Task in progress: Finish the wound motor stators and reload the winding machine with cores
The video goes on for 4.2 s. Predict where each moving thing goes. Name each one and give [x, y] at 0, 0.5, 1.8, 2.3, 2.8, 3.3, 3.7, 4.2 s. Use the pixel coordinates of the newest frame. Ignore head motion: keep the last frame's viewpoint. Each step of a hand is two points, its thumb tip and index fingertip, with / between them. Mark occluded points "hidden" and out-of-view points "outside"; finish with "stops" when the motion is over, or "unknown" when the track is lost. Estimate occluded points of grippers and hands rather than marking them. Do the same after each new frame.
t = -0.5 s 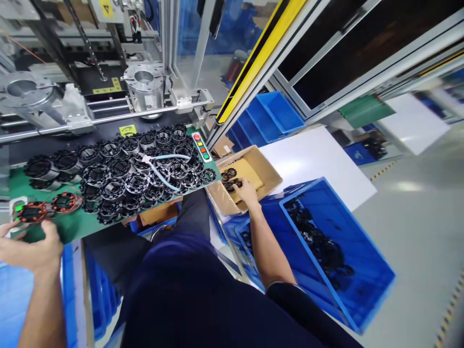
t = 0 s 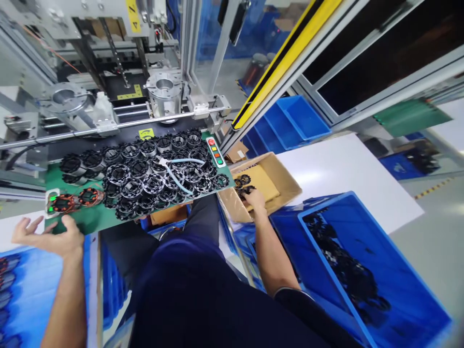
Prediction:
bare steel and black stator core: [248, 190] hidden [62, 245] [80, 233] [83, 178] [163, 77] [163, 79] [164, 83]
bare steel and black stator core: [242, 194] hidden [74, 260] [102, 247] [107, 242] [102, 233] [91, 229] [93, 223]

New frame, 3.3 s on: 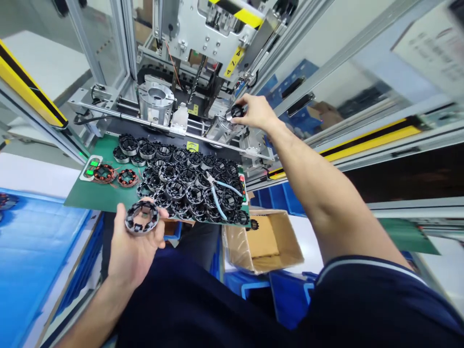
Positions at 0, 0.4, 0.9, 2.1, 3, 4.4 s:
bare steel and black stator core: [239, 111] [238, 113] [235, 114] [232, 121] stops
bare steel and black stator core: [142, 217] [146, 212] [153, 208] [158, 209] [146, 208] [163, 86]
left hand: [125, 204]/[151, 203] [136, 195]/[155, 195] [144, 207]/[147, 195] [148, 197]/[162, 198] [127, 188]/[161, 197] [88, 184]/[83, 184]
right hand: [228, 121]/[235, 105] [232, 123]/[236, 108] [233, 124]/[233, 110] [171, 237]/[135, 196] [141, 228]/[117, 200] [153, 101]/[156, 83]

